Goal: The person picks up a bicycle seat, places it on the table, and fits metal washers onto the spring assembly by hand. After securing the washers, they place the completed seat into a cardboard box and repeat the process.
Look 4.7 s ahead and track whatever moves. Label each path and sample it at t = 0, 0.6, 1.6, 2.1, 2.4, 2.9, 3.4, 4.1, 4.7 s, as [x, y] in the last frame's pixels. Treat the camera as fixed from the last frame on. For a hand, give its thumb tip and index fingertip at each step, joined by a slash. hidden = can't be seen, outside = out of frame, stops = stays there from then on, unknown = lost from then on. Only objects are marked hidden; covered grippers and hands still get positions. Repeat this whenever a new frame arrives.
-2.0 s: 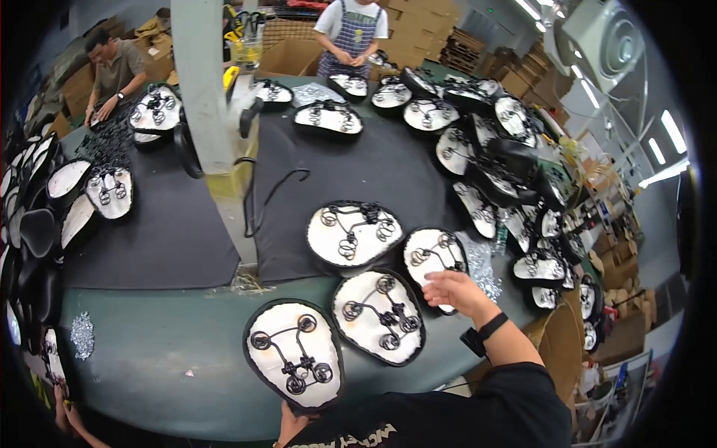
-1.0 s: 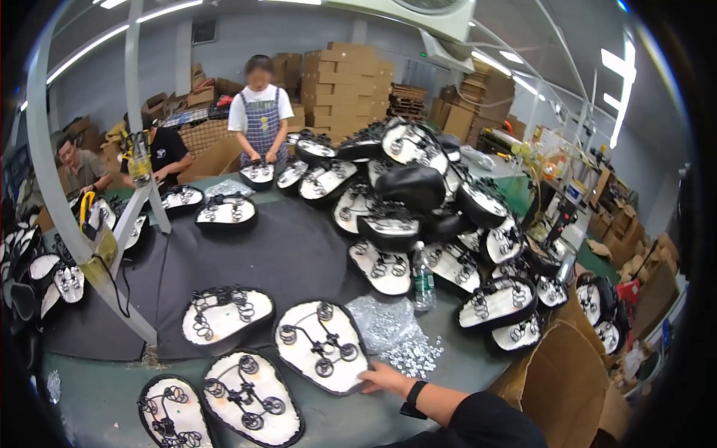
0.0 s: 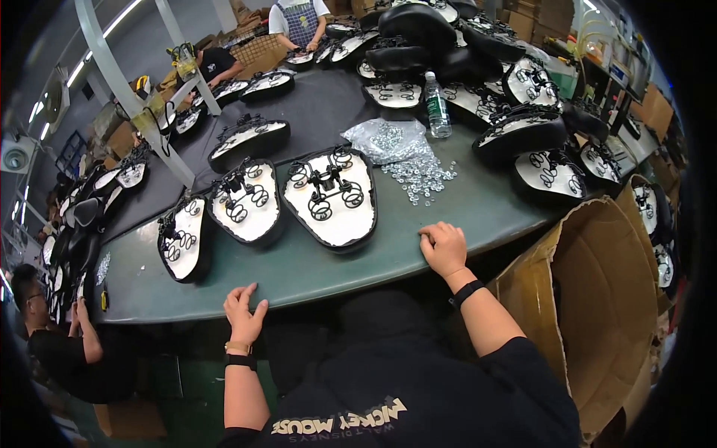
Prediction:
black bicycle seat with white underside and springs: [330, 198] [330, 198] [330, 198] [332, 214] [333, 212] [337, 216] [336, 216] [334, 214] [332, 209]
small silver washer nut: hidden hidden hidden [422, 233] [377, 238] hidden hidden hidden hidden
left hand: [264, 305]/[253, 286] [256, 304]/[244, 285] [267, 268]/[266, 261] [354, 284]/[358, 269] [375, 280]/[355, 234] [377, 282]/[359, 236] [375, 279]/[357, 236] [381, 269]/[359, 228] [376, 270]/[360, 226]
right hand: [424, 237]/[422, 236] [416, 240]/[413, 238] [414, 239]/[415, 227] [425, 236]/[425, 234] [383, 244]/[380, 234] [374, 237]/[374, 230] [366, 236]/[368, 229] [371, 246]/[369, 229] [364, 260]/[367, 236]

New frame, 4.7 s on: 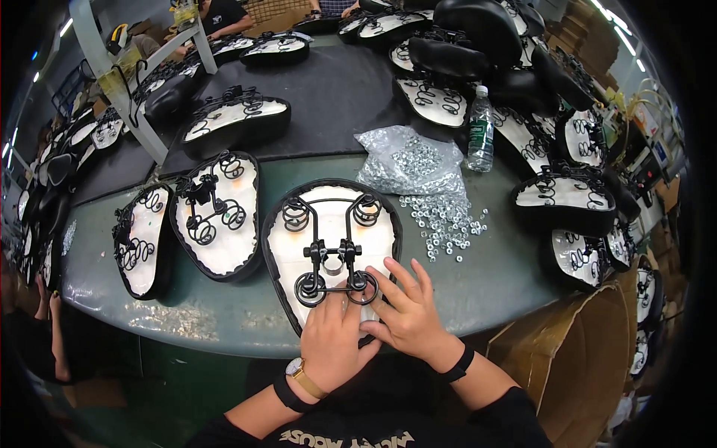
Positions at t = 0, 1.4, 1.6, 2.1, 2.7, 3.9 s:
black bicycle seat with white underside and springs: [332, 255] [332, 257] [332, 258] [327, 264] [362, 268] [363, 266]
small silver washer nut: hidden hidden hidden [429, 261] hidden [347, 327]
left hand: [371, 337]/[364, 287] [369, 332]/[358, 286] [367, 334]/[358, 287] [323, 356]/[324, 331] [385, 357]/[394, 348] [340, 332]/[341, 325]
right hand: [361, 326]/[370, 295] [363, 318]/[371, 288] [361, 337]/[360, 310] [427, 279]/[429, 265] [440, 277]/[443, 274] [377, 338]/[382, 332]

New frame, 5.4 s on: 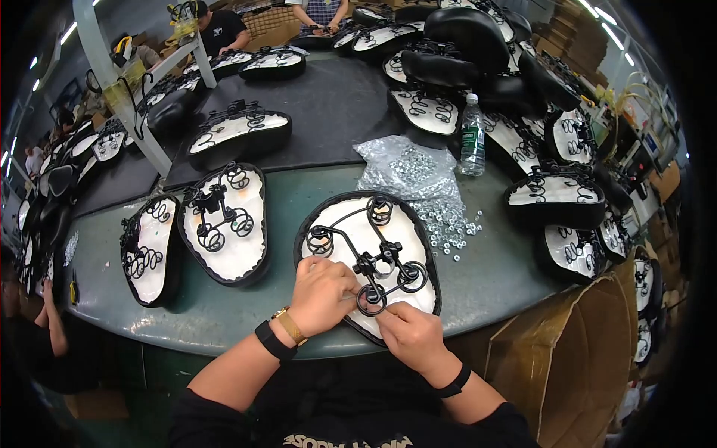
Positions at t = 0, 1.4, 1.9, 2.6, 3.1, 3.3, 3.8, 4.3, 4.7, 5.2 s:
black bicycle seat with white underside and springs: [367, 264] [368, 262] [369, 263] [370, 264] [369, 264] [369, 263] [369, 265] [371, 263] [355, 283] [367, 289]
left hand: [355, 300]/[354, 294] [371, 356]/[366, 306] [382, 349]/[370, 301] [382, 350]/[371, 301] [379, 348]/[372, 300] [379, 345]/[375, 299] [358, 342]/[363, 300] [331, 325]/[347, 293] [306, 342]/[302, 334] [328, 348]/[306, 328]
right hand: [383, 320]/[375, 311] [378, 318]/[380, 316] [378, 319]/[381, 318] [381, 319]/[378, 314] [381, 320]/[377, 310] [378, 318]/[376, 307] [382, 319]/[377, 309] [380, 316]/[376, 306] [437, 282]/[446, 251] [438, 285]/[437, 272]

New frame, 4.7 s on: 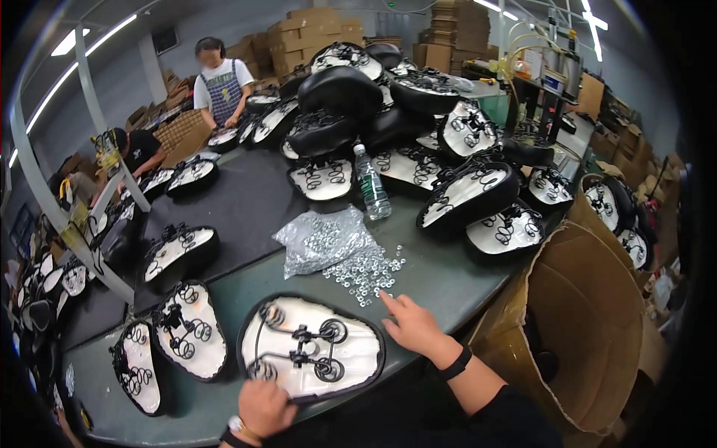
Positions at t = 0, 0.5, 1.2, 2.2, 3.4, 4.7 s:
black bicycle seat with white underside and springs: [311, 347] [317, 349] [301, 337] [310, 326] stops
small silver washer nut: [378, 292] [376, 301] [375, 312] [365, 346] hidden hidden
left hand: [292, 408]/[283, 402] [307, 406]/[279, 394] [350, 398]/[328, 400] [364, 382]/[341, 348] [366, 388]/[352, 352] [364, 382]/[342, 350]
right hand: [383, 321]/[380, 292] [391, 322]/[386, 311] [380, 321]/[374, 310] [369, 349]/[367, 343] [374, 348]/[369, 340] [359, 351]/[350, 343]

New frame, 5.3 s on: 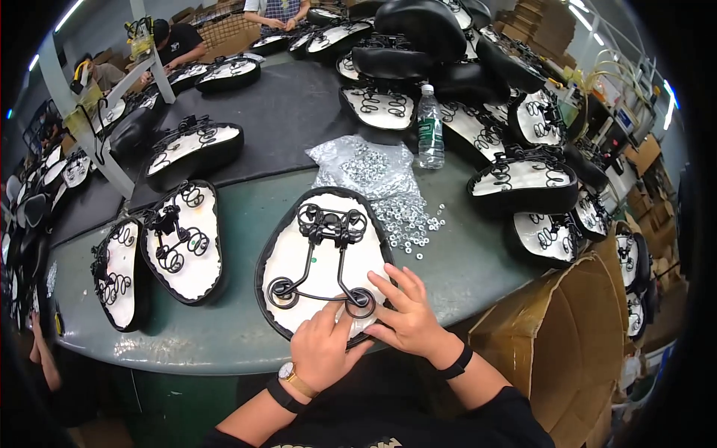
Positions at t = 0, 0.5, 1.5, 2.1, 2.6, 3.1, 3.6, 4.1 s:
black bicycle seat with white underside and springs: [325, 267] [325, 267] [326, 266] [336, 270] [338, 271] [327, 273] [327, 273] [363, 274]
small silver washer nut: hidden hidden hidden hidden hidden [364, 350] [302, 333] [327, 354]
left hand: [365, 342]/[356, 305] [368, 341]/[358, 305] [374, 338]/[361, 300] [372, 348]/[357, 309] [378, 340]/[371, 303] [350, 359]/[353, 347] [297, 342]/[292, 332] [319, 356]/[323, 348]
right hand: [365, 329]/[370, 308] [366, 324]/[365, 302] [371, 334]/[369, 303] [394, 315]/[393, 298] [425, 280]/[425, 273] [374, 337]/[372, 337] [315, 344]/[315, 340] [372, 353]/[370, 342]

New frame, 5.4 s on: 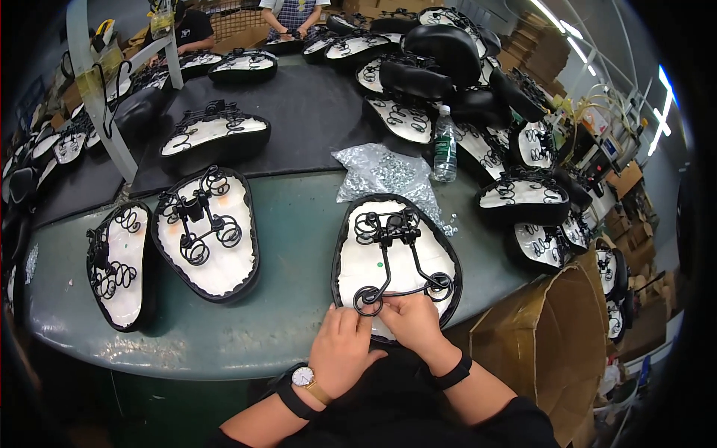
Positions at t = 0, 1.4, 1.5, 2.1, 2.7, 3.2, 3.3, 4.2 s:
right hand: [375, 304]/[374, 303] [375, 330]/[374, 311] [376, 330]/[374, 312] [384, 323]/[380, 312] [384, 321]/[382, 318] [384, 322]/[383, 317] [385, 322]/[383, 317] [381, 330]/[378, 313]

